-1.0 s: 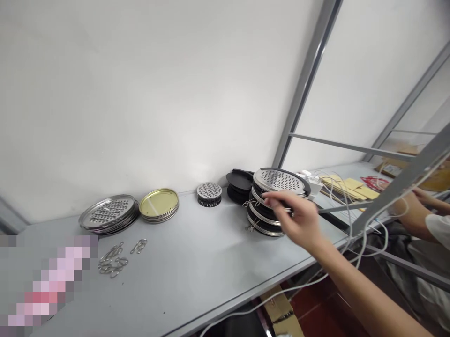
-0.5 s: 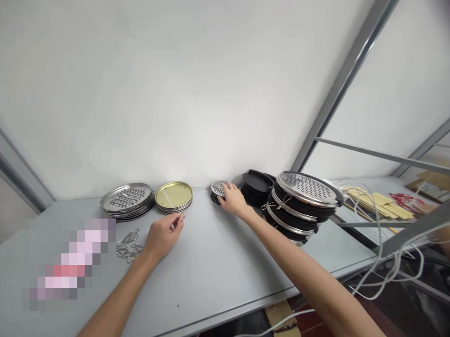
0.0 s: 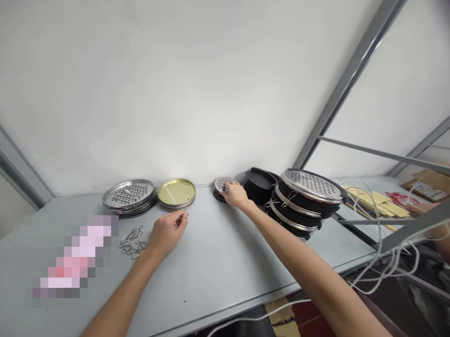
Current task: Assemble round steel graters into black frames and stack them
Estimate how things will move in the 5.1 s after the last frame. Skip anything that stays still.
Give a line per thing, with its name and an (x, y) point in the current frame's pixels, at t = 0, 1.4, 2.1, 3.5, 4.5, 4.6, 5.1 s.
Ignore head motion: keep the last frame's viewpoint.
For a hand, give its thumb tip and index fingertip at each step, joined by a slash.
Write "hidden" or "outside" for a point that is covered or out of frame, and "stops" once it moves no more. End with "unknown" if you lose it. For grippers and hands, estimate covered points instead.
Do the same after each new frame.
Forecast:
perforated steel grater disc: (225, 185) (207, 228) (217, 219) (217, 224) (213, 234) stops
gold round metal plate: (176, 192) (176, 193) (188, 199) (207, 232) stops
left hand: (185, 216)/(188, 217) (175, 207)/(179, 205) (176, 219)/(184, 216) (195, 222)/(198, 213) (197, 250)/(199, 214) (197, 249)/(200, 215) (195, 247)/(198, 220)
right hand: (222, 191)/(225, 187) (212, 232)/(210, 218) (214, 233)/(216, 215) (218, 232)/(215, 210) (220, 227)/(214, 213) (217, 237)/(212, 219) (219, 247)/(213, 222)

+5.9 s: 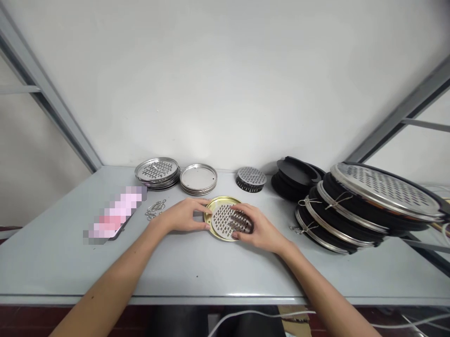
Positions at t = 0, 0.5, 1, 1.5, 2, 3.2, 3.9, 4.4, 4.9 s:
right hand: (234, 235)/(230, 208) (233, 234)/(237, 197) (232, 234)/(236, 211) (234, 233)/(238, 215) (234, 236)/(237, 215) (238, 229)/(241, 212) (241, 226)/(243, 210) (243, 225)/(244, 215) (245, 224)/(243, 213)

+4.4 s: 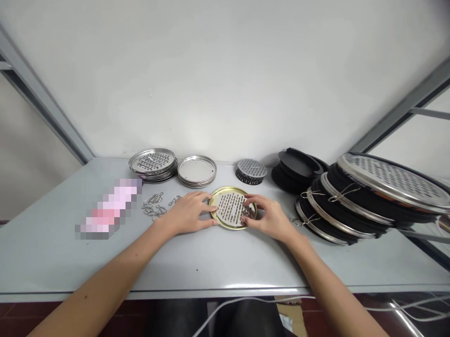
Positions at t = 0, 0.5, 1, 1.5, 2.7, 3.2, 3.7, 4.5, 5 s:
perforated steel grater disc: (234, 209) (235, 209) (234, 207) (232, 205) (235, 203) stops
gold round metal plate: (232, 208) (233, 207) (233, 206) (231, 204) (232, 201) stops
left hand: (217, 222)/(219, 211) (219, 223)/(220, 212) (219, 221)/(220, 209) (219, 218)/(219, 207) (217, 215)/(222, 206) (216, 214)/(223, 206) (217, 214)/(225, 207) (223, 210)/(221, 200) (224, 210)/(225, 207)
right hand: (244, 218)/(245, 207) (245, 217)/(244, 205) (245, 216)/(243, 208) (244, 213)/(240, 214) (247, 209)/(246, 212) (249, 206)/(248, 210) (250, 204)/(248, 209) (246, 207)/(243, 210) (247, 207)/(245, 210)

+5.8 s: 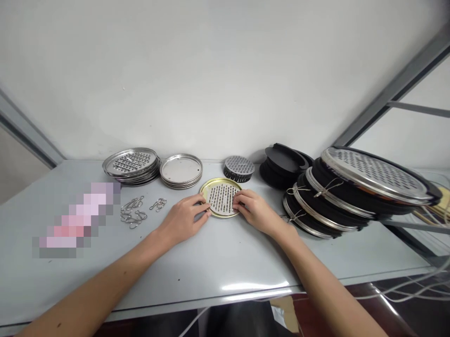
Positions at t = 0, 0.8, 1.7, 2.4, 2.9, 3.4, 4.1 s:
left hand: (209, 212)/(213, 209) (209, 214)/(212, 210) (208, 215)/(212, 214) (208, 213)/(213, 210) (211, 215)/(215, 215) (211, 215)/(214, 217) (199, 201)/(198, 201)

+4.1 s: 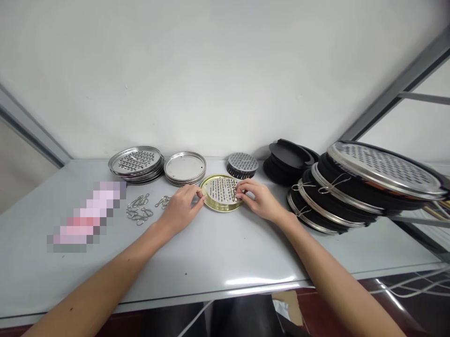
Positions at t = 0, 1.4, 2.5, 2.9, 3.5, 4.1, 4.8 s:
perforated steel grater disc: (223, 190) (222, 195) (223, 197) (220, 202) (218, 203) (217, 201) (218, 198)
gold round metal plate: (221, 193) (220, 194) (216, 197) stops
left hand: (203, 198)/(203, 198) (211, 209)/(214, 202) (203, 202)/(199, 204) (212, 223)/(211, 214) (214, 221)/(217, 223) (206, 219)/(202, 200) (208, 216)/(204, 187)
right hand: (239, 194)/(237, 199) (235, 200)/(232, 204) (239, 199)/(238, 204) (232, 209)/(230, 208) (235, 201)/(229, 195) (235, 202)/(230, 199) (235, 193)/(232, 193)

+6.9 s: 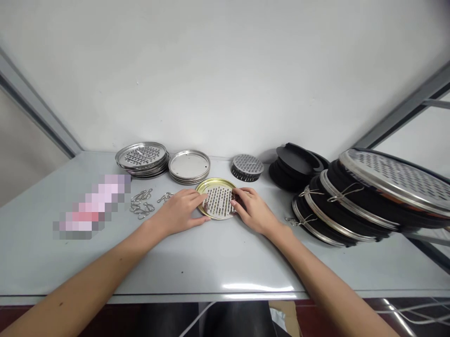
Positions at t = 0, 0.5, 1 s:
right hand: (233, 201)/(230, 192) (233, 202)/(230, 190) (226, 211)/(231, 187)

